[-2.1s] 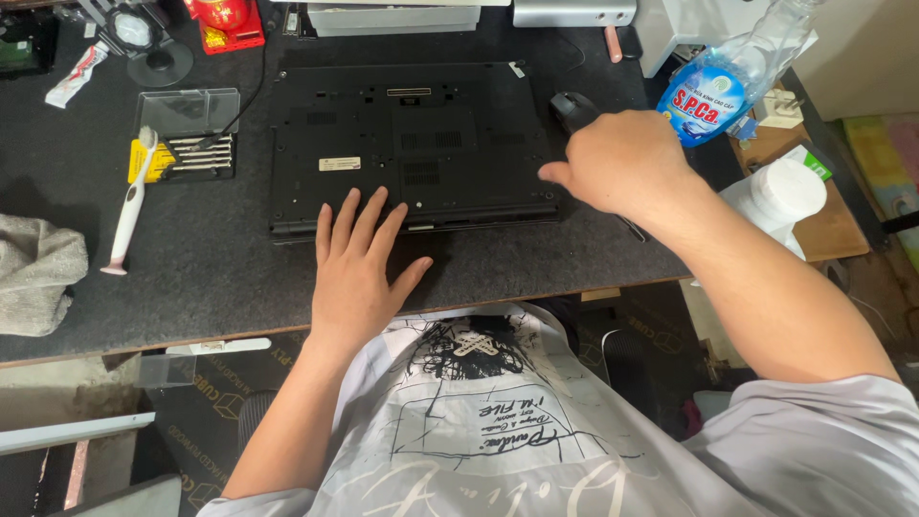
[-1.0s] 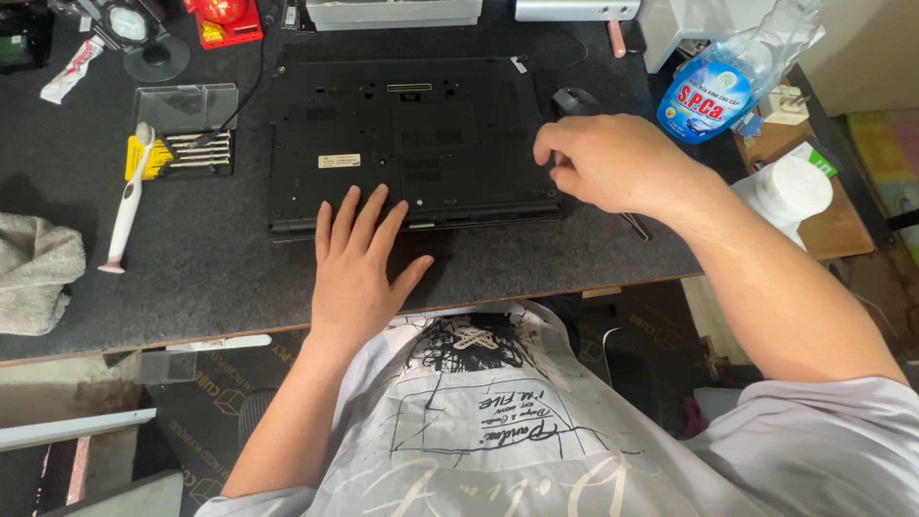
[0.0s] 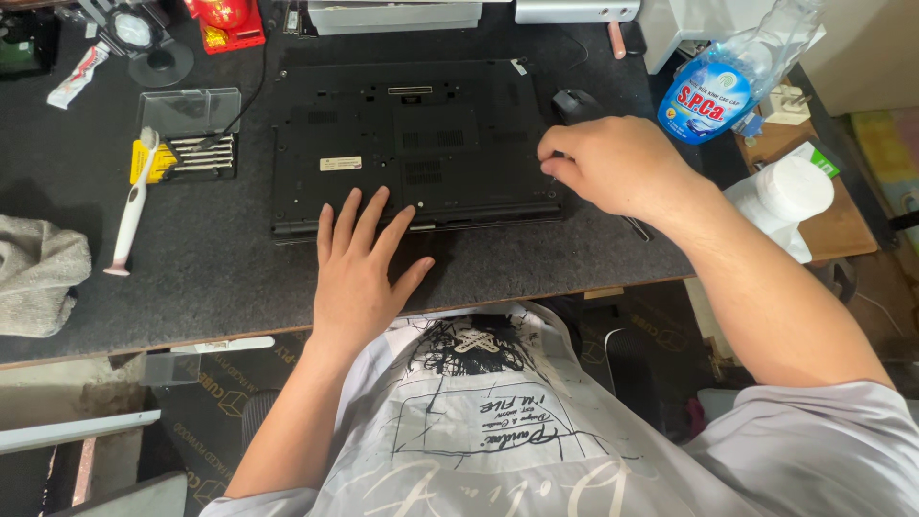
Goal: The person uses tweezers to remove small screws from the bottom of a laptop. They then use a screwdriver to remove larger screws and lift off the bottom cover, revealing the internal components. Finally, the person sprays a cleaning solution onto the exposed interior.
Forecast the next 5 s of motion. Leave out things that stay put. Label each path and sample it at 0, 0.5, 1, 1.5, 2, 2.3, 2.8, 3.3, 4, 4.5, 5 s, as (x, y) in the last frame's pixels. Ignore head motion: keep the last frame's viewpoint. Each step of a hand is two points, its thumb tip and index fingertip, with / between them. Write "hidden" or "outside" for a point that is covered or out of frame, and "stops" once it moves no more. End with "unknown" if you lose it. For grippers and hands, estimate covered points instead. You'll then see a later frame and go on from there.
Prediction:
small silver screwdriver: (559, 165) (560, 167) (557, 166) (558, 169) (559, 172) (560, 174) (559, 169) (559, 164) (569, 137) (578, 176) (588, 200)
black metal tweezers: (636, 227) (636, 227) (636, 227) (636, 227) (636, 227) (636, 227) (636, 227) (636, 227) (636, 227) (629, 190) (624, 163)
left hand: (429, 260)/(409, 211) (429, 260)/(411, 209) (430, 260)/(410, 211) (429, 260)/(410, 211) (430, 260)/(410, 211) (429, 259)/(411, 210) (429, 260)/(411, 210) (429, 260)/(411, 211) (432, 260)/(408, 210) (395, 243)/(357, 194) (367, 243)/(311, 191)
right hand: (558, 165)/(550, 155) (561, 175)/(550, 159) (556, 176)/(549, 160) (551, 172)/(552, 158) (558, 166)/(557, 156) (565, 174)/(553, 157) (553, 171)/(553, 156) (564, 159)/(554, 142) (581, 136)/(585, 133) (588, 181)/(595, 176) (637, 175)/(636, 171)

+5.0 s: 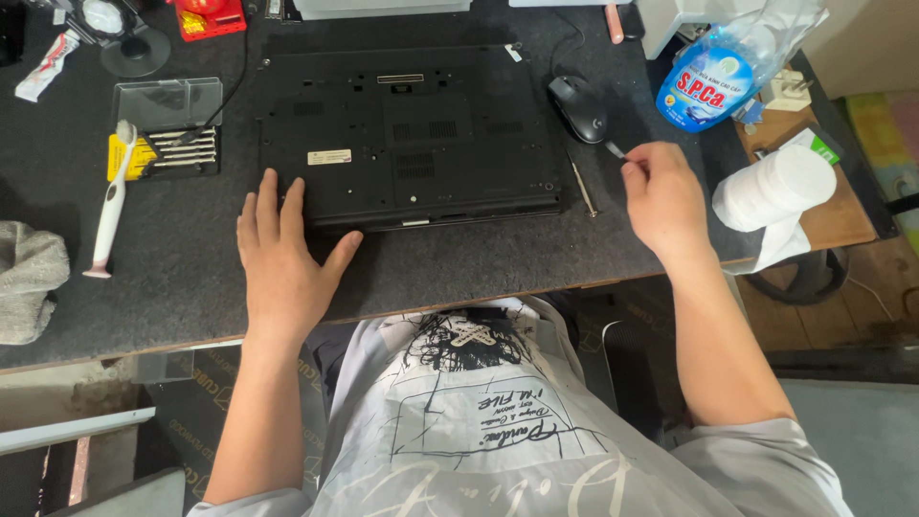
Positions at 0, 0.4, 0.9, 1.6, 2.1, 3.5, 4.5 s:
black metal tweezers: (620, 154) (574, 158) (563, 160) (556, 161) (568, 168) (575, 174) (566, 168)
black laptop cover panel: (472, 169) (472, 169) (472, 169) (472, 169) (472, 169) (478, 161) (205, 151)
left hand: (355, 240)/(296, 186) (356, 241)/(299, 188) (356, 243)/(297, 189) (353, 242)/(295, 188) (358, 243)/(301, 190) (487, 204)/(484, 123) (245, 186)/(174, 100)
right hand: (632, 164)/(632, 160) (580, 155)/(576, 154) (569, 156)/(569, 151) (564, 158)/(566, 156) (554, 165)/(553, 163) (555, 166)/(552, 160) (560, 168)/(558, 157)

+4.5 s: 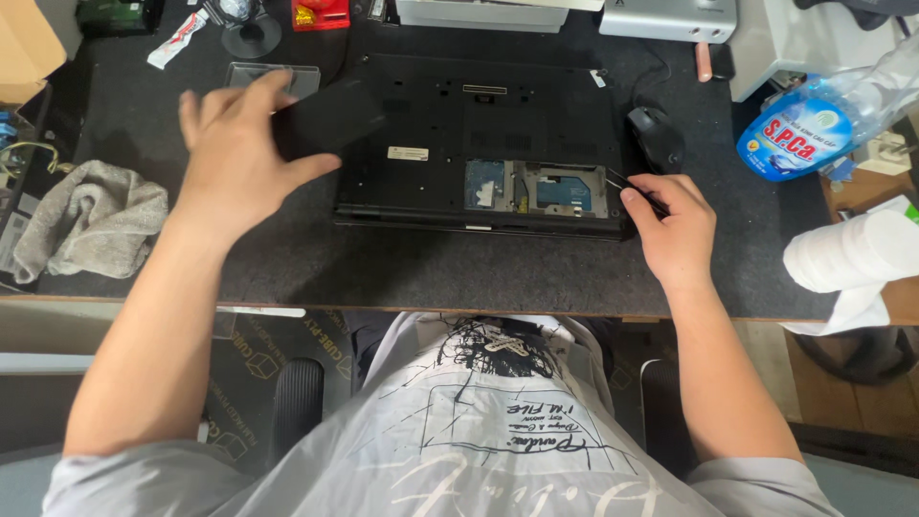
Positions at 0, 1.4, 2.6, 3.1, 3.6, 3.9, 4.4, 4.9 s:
black metal tweezers: (639, 192) (645, 197) (708, 204) stops
black laptop cover panel: (309, 126) (282, 213) (285, 222) stops
left hand: (334, 164)/(289, 77) (329, 217)/(247, 177) (403, 204)/(341, 156) (418, 210)/(350, 169) (429, 229)/(369, 187) (426, 227)/(365, 182) (441, 243)/(392, 191) (447, 248)/(421, 211)
right hand: (631, 192)/(630, 180) (633, 192)/(633, 181) (595, 202)/(635, 163) (599, 204)/(642, 161) (603, 222)/(644, 180) (598, 229)/(638, 188) (818, 190)/(843, 174) outside

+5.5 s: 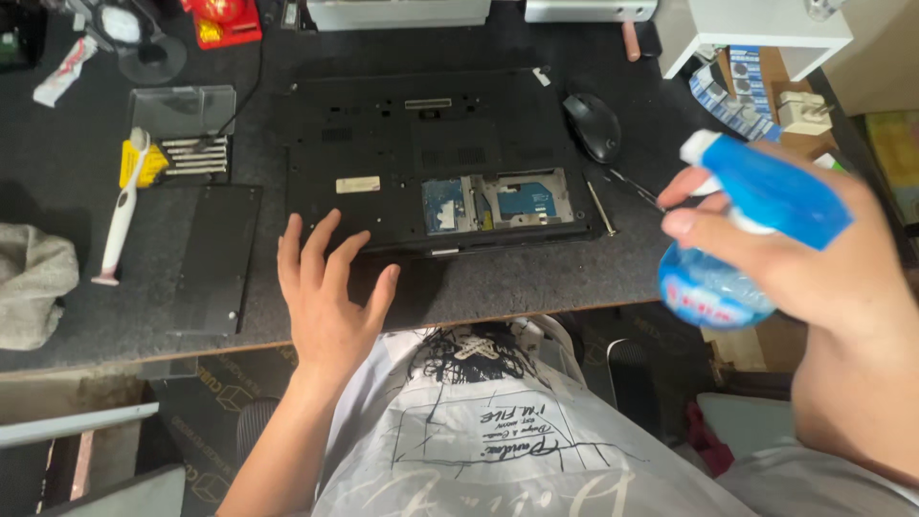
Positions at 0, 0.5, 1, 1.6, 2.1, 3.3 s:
blue spray bottle: (729, 267) (667, 302) (668, 309) (701, 304) (710, 310) (826, 115)
right hand: (674, 214)/(675, 205) (570, 261)/(592, 257) (572, 279)/(583, 272) (612, 258)/(631, 252) (629, 264)/(647, 264) outside

